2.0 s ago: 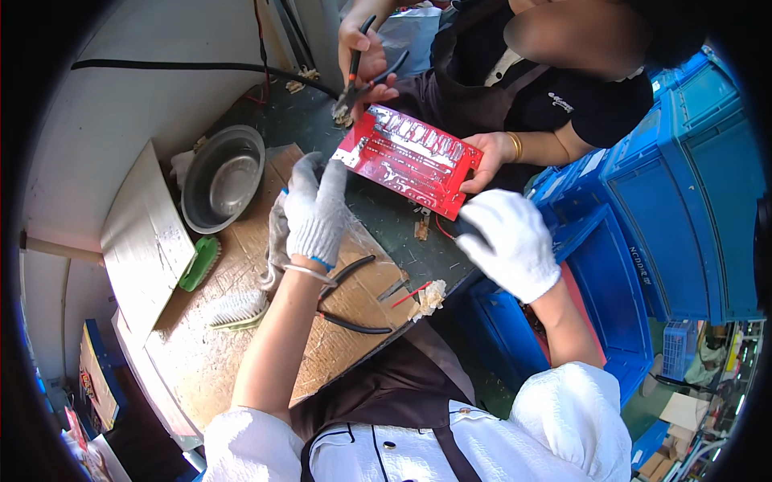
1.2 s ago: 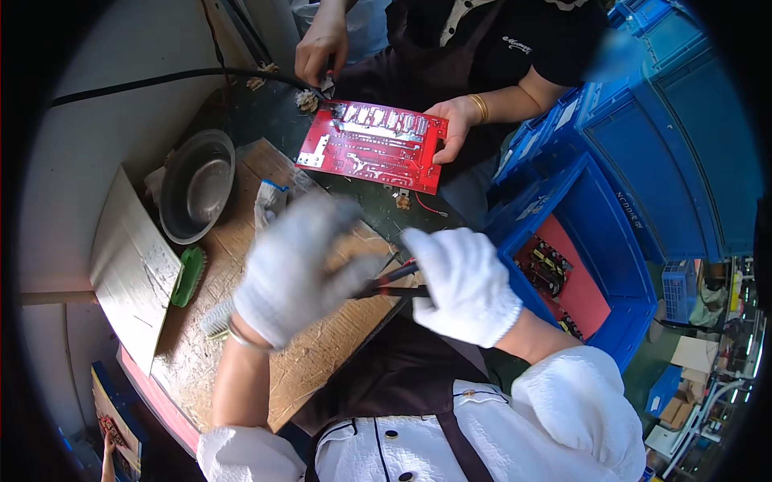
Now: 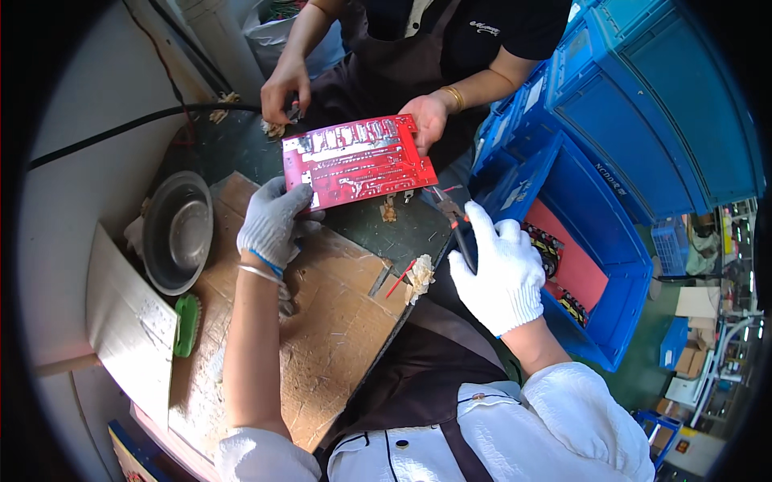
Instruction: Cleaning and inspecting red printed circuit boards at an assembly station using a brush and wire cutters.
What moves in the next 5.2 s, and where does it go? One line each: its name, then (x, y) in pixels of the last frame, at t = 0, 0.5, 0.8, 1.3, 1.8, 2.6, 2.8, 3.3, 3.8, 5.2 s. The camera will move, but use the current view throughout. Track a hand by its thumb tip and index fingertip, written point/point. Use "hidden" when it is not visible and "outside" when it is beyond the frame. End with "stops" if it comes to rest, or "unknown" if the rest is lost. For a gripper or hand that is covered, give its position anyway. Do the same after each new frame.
wire cutters with black and orange handles: (455, 223) (451, 212) (452, 210) (496, 186) (453, 206) (439, 268) (497, 257) (558, 243) (629, 232) (346, 394)
red circuit board: (542, 249) (542, 249) (542, 249) (542, 249) (542, 249) (542, 249) (542, 249) (533, 247) (605, 245) (306, 401)
left hand: (306, 184)/(308, 184) (312, 198)/(312, 200) (312, 201)/(312, 203) (313, 204)/(313, 203) (312, 205)/(311, 206) (292, 215)/(292, 214) (278, 283)/(248, 258) (314, 406)/(319, 392) (378, 390)/(378, 378) (278, 418)/(266, 400)
right hand: (460, 259)/(472, 208) (456, 246)/(471, 200) (456, 243)/(468, 201) (477, 221)/(483, 196) (463, 234)/(472, 193) (433, 287)/(439, 248) (392, 292)/(407, 266) (544, 258)/(557, 246) (612, 252)/(621, 234) (369, 360)/(336, 372)

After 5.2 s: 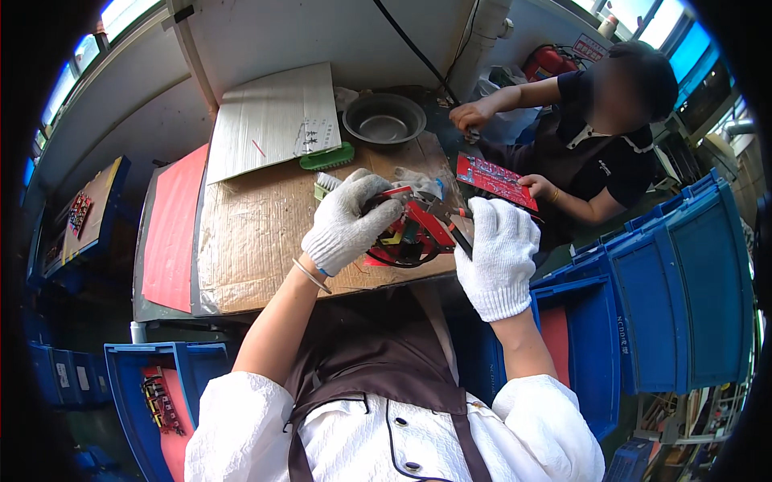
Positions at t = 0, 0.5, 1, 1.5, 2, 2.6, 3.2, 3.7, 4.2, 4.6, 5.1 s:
wire cutters with black and orange handles: (451, 228) (426, 258) (509, 279) (497, 284) (505, 274) (469, 263) (438, 290) (495, 285) (506, 284) (417, 300) (364, 265)
red circuit board: (408, 227) (392, 264) (372, 261) (375, 258) (393, 241) (400, 217) (380, 243) (307, 245) (300, 276) (309, 274) (310, 274)
left hand: (395, 209)/(388, 203) (373, 247)/(374, 207) (347, 247)/(340, 189) (349, 229)/(344, 182) (365, 215)/(367, 183) (375, 194)/(376, 174) (351, 212)/(360, 194) (256, 232)/(258, 212) (249, 276)/(254, 259) (259, 267)/(263, 247) (262, 269)/(266, 248)
right hand: (462, 238)/(472, 202) (427, 288)/(411, 272) (503, 294)/(510, 278) (502, 306)/(507, 285) (502, 295)/(509, 265) (482, 288)/(485, 246) (439, 309)/(422, 302) (496, 304)/(505, 288) (499, 299)/(505, 283) (411, 315)/(417, 285) (380, 282)/(366, 244)

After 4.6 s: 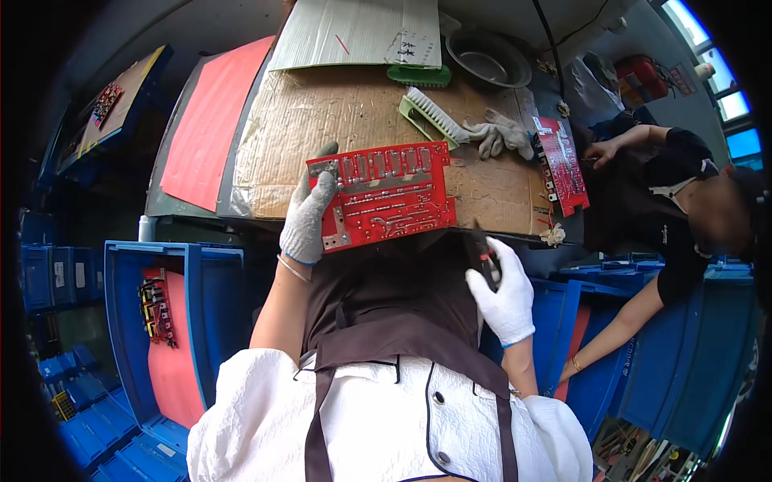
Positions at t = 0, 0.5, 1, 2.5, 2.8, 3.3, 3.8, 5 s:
wire cutters with black and orange handles: (485, 257) (443, 202) (439, 199) (442, 200) (449, 206) (564, 277) (577, 271) (434, 185)
right hand: (474, 270)/(489, 241) (453, 224)/(453, 180) (449, 224)/(447, 183) (452, 226)/(449, 184) (454, 224)/(456, 187) (554, 293)/(570, 273) (566, 292)/(586, 267) (456, 208)/(437, 168)

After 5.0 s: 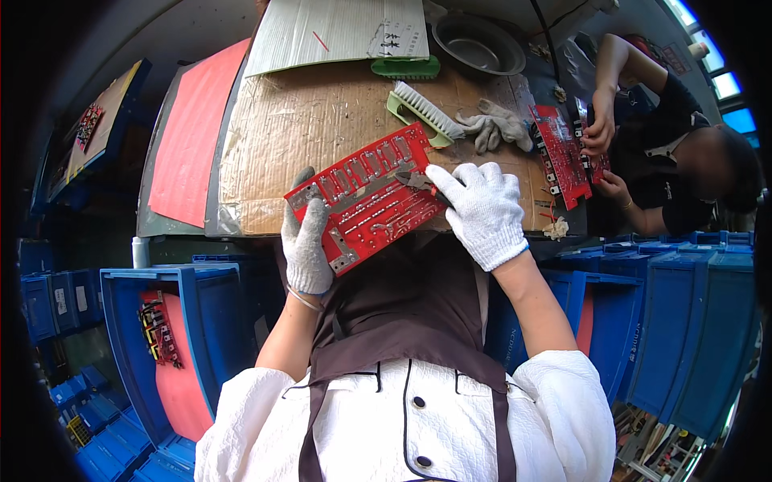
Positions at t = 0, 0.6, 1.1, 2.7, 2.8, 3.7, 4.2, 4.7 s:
wire cutters with black and orange handles: (427, 187) (420, 189) (430, 195) (486, 243) (468, 241) (451, 218) (453, 215) (451, 205)
red circuit board: hidden (364, 199) (365, 199) (422, 199) (419, 200) (418, 203) stops
right hand: (451, 209)/(429, 169) (439, 212)/(420, 171) (446, 216)/(433, 173) (469, 271)/(488, 228) (459, 274)/(477, 226) (465, 244)/(460, 199) (473, 239)/(462, 194) (472, 224)/(457, 188)

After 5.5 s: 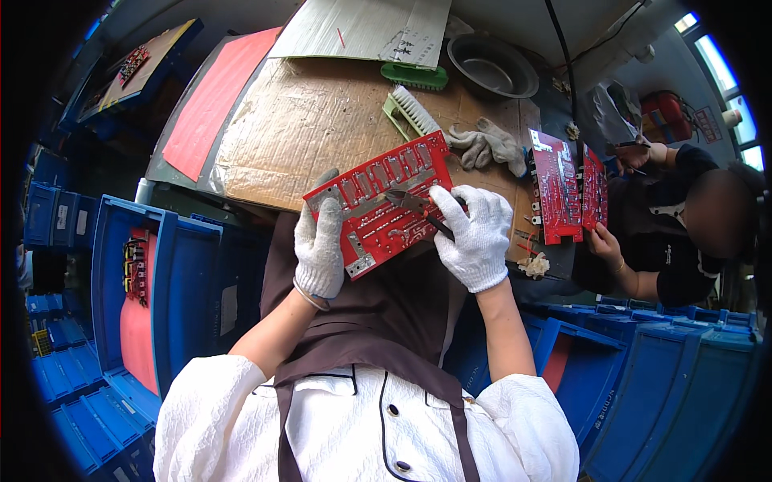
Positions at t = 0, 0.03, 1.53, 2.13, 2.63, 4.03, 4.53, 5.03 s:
wire cutters with black and orange handles: (423, 211) (423, 211) (417, 212) (535, 308) (553, 304) (472, 265) (458, 259) (493, 255)
red circuit board: (380, 204) (380, 204) (381, 204) (382, 200) (385, 202) (372, 187) stops
left hand: (325, 202)/(329, 177) (325, 202)/(328, 177) (324, 198)/(328, 175) (310, 193)/(318, 178) (316, 194)/(324, 181) (305, 151)/(327, 148) (308, 152)/(330, 150) (299, 152)/(333, 159)
right hand: (443, 232)/(433, 189) (442, 232)/(432, 190) (434, 237)/(423, 197) (526, 320)/(543, 298) (539, 324)/(567, 301) (452, 284)/(469, 252) (458, 285)/(472, 246) (471, 275)/(498, 247)

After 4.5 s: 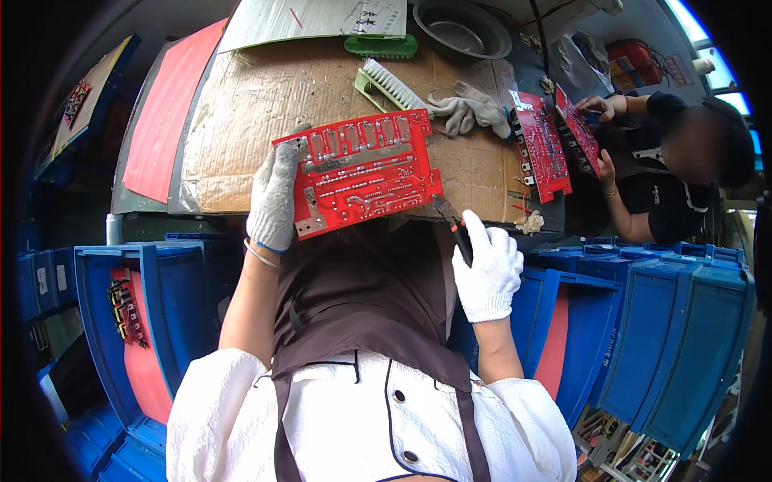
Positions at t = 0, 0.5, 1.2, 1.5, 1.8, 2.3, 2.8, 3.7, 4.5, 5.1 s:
wire cutters with black and orange handles: (455, 227) (489, 218) (394, 223) (372, 230) (364, 232) (440, 218) (495, 239) (561, 369) (537, 354) (489, 323)
red circuit board: (358, 172) (365, 168) (367, 172) (366, 173) (366, 174) (368, 175) (306, 153) (255, 78) stops
pink foam sheet: (554, 341) (554, 341) (554, 341) (554, 341) (554, 341) (554, 341) (554, 341) (536, 339) (549, 342) (525, 248)
left hand: (282, 146)/(303, 137) (271, 147)/(307, 147) (282, 146)/(307, 132) (282, 145)/(308, 132) (283, 148)/(307, 135) (282, 149)/(308, 136) (228, 126)/(243, 118) (460, 98)/(471, 86) (542, 262)/(545, 240) (467, 256)/(464, 238)
right hand: (458, 252)/(467, 212) (470, 241)/(492, 210) (388, 255)/(392, 206) (377, 261)/(379, 212) (372, 264)/(374, 214) (423, 249)/(439, 203) (476, 261)/(503, 232) (543, 370)/(556, 372) (548, 384)/(555, 384) (456, 333)/(473, 300)

